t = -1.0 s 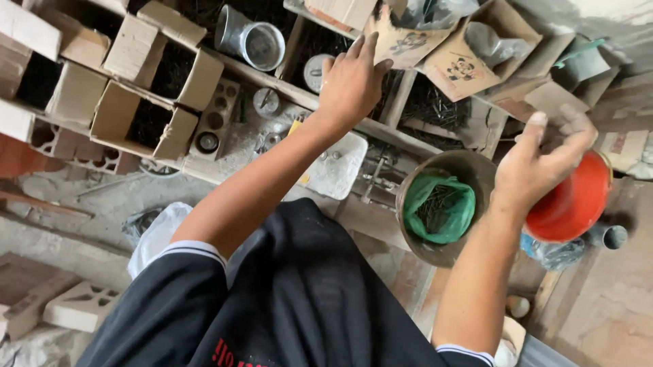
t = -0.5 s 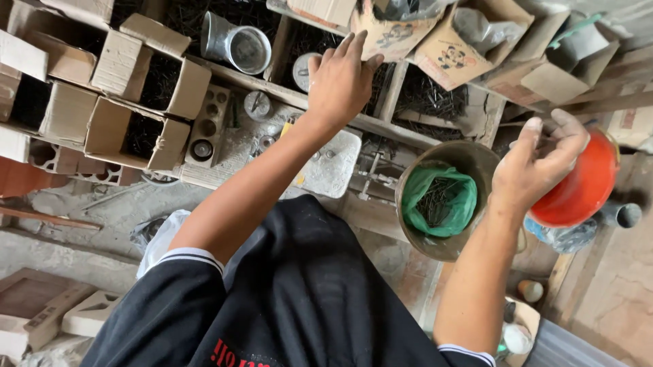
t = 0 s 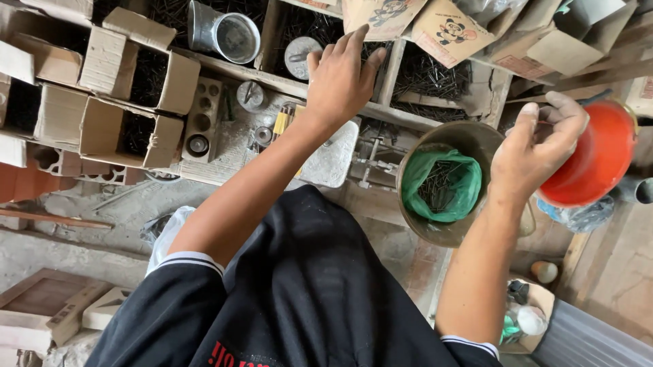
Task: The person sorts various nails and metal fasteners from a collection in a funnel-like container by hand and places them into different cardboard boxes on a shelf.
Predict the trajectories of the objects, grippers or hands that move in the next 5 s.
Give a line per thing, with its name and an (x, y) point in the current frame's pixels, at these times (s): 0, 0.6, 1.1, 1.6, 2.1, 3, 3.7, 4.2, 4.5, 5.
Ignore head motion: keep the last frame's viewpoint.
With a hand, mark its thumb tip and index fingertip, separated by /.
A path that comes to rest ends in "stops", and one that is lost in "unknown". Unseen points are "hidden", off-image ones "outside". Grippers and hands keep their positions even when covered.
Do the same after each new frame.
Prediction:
small bunch of dark nails: hidden hidden hidden hidden hidden hidden hidden (438, 186) (449, 203) (467, 186)
left hand: (382, 53)/(363, 27) (375, 57)/(359, 33) (372, 69)/(355, 84) (368, 68)/(356, 18) (367, 70)/(371, 29) (363, 193)/(384, 158) (358, 205)/(376, 169) (329, 199)/(325, 171) (315, 193)/(307, 167) (325, 194)/(321, 170)
right hand: (535, 112)/(551, 100) (529, 112)/(546, 99) (520, 108)/(511, 125) (566, 159)/(562, 117) (568, 170)/(564, 131) (515, 168)/(544, 149) (431, 200)/(445, 193) (437, 194)/(441, 195) (445, 205)/(447, 212) (453, 186)/(453, 188)

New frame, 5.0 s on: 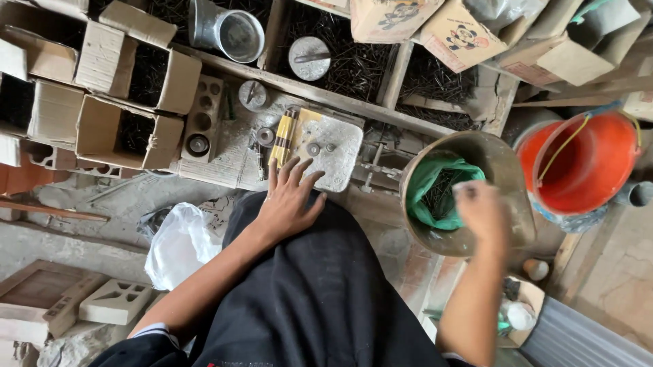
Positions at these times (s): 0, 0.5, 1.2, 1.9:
left hand: (326, 198)/(322, 173) (372, 205)/(373, 184) (417, 127)/(415, 132) (434, 185)/(433, 184)
right hand: (455, 191)/(455, 193) (459, 189)/(462, 190) (452, 194)/(450, 190) (443, 201)/(451, 184)

